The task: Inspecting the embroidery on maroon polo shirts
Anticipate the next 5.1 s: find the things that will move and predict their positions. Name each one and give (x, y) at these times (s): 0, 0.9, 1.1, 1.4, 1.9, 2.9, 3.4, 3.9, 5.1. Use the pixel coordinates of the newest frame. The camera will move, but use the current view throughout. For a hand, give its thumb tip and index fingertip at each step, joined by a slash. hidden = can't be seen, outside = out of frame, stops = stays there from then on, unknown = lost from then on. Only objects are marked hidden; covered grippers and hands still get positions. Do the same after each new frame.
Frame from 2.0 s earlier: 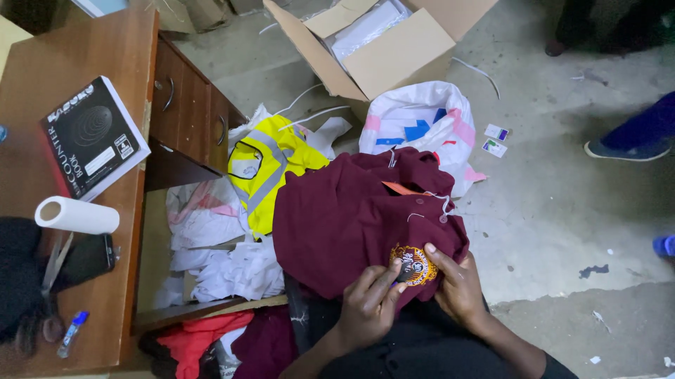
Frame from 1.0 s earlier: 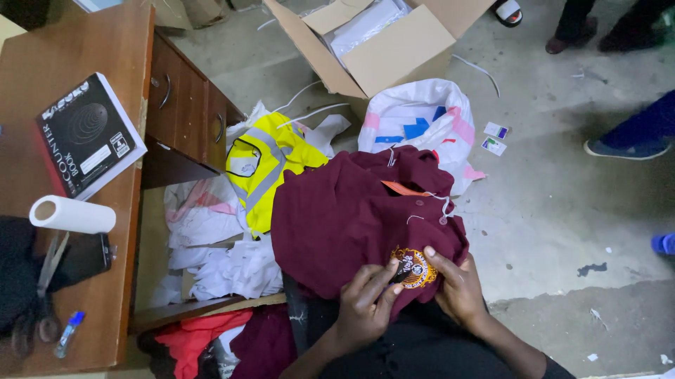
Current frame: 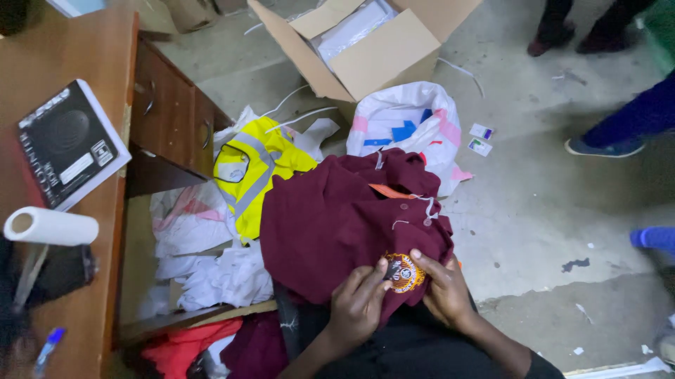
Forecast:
small dark thread-trimming tool: (389, 274) (398, 288) (394, 286) (393, 283) (395, 281) (391, 277) stops
left hand: (385, 284)/(384, 261) (394, 302)/(396, 278) (392, 296)/(390, 273) (392, 293)/(389, 269) (391, 293)/(392, 270) (387, 288)/(384, 265) stops
right hand: (414, 257)/(408, 242) (425, 252)/(408, 250) (428, 248)/(413, 238) (423, 251)/(414, 228) (421, 251)/(416, 231) (421, 259)/(417, 235) stops

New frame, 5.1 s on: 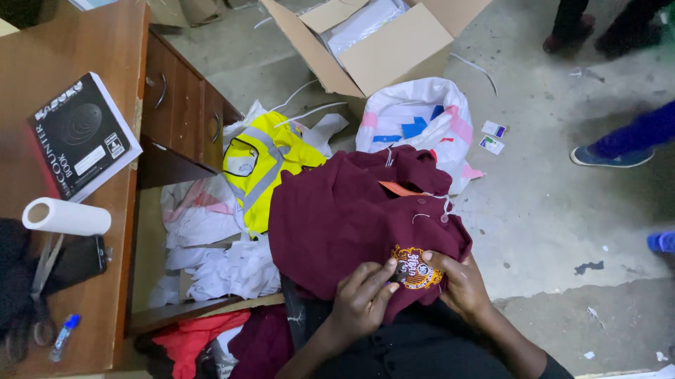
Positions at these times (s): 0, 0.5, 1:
right hand: (428, 258)/(424, 235) (426, 260)/(419, 238) (433, 255)/(421, 248)

